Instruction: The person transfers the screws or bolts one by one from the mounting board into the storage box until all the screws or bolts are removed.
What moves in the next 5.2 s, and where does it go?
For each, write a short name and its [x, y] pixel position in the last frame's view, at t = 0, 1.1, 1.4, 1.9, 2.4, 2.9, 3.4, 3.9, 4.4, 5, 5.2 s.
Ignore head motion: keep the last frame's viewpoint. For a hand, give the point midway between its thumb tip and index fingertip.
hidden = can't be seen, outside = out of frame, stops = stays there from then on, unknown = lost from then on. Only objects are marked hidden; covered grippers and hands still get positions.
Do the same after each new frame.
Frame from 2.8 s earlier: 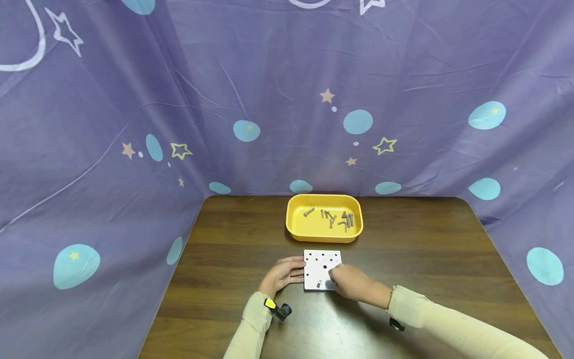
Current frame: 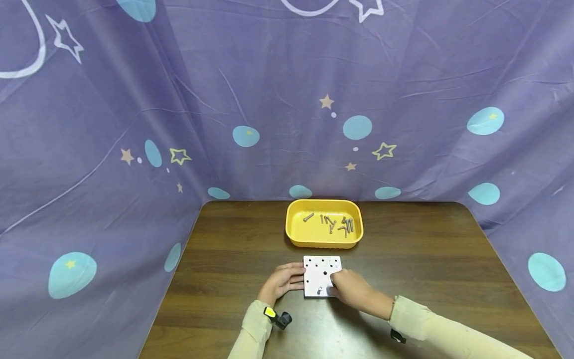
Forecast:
silver metal bolt: hidden hidden hidden [336, 260] [333, 226] [332, 229] [330, 231] stops
right hand: [327, 290] [328, 292] [329, 289] [331, 258] [327, 223] [322, 224] [324, 226] [314, 223] [310, 288] stops

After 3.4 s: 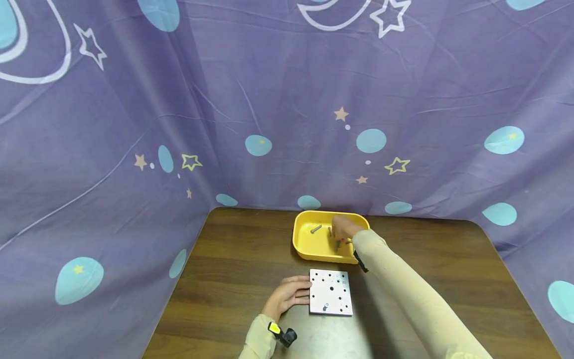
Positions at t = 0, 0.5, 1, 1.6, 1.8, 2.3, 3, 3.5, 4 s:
right hand: [332, 238] [323, 235] [317, 302] stops

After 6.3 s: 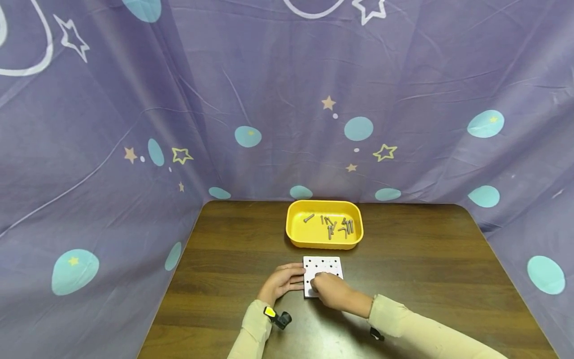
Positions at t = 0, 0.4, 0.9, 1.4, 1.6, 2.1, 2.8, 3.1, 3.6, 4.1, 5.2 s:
silver metal bolt: hidden hidden hidden hidden hidden hidden [317, 285] [319, 276] [324, 233] hidden hidden
right hand: [312, 291] [312, 291] [310, 292] [310, 289] [310, 288] [307, 290] [314, 287] [316, 277] [317, 233] [313, 220] [314, 220]

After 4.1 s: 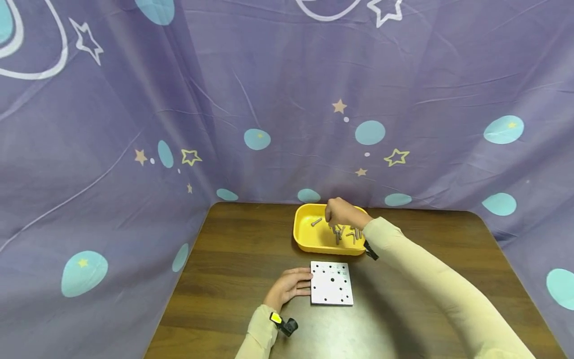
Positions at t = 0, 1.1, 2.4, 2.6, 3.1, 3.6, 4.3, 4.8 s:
right hand: [321, 225] [322, 224] [326, 230] [332, 237] [350, 257] [361, 240] stops

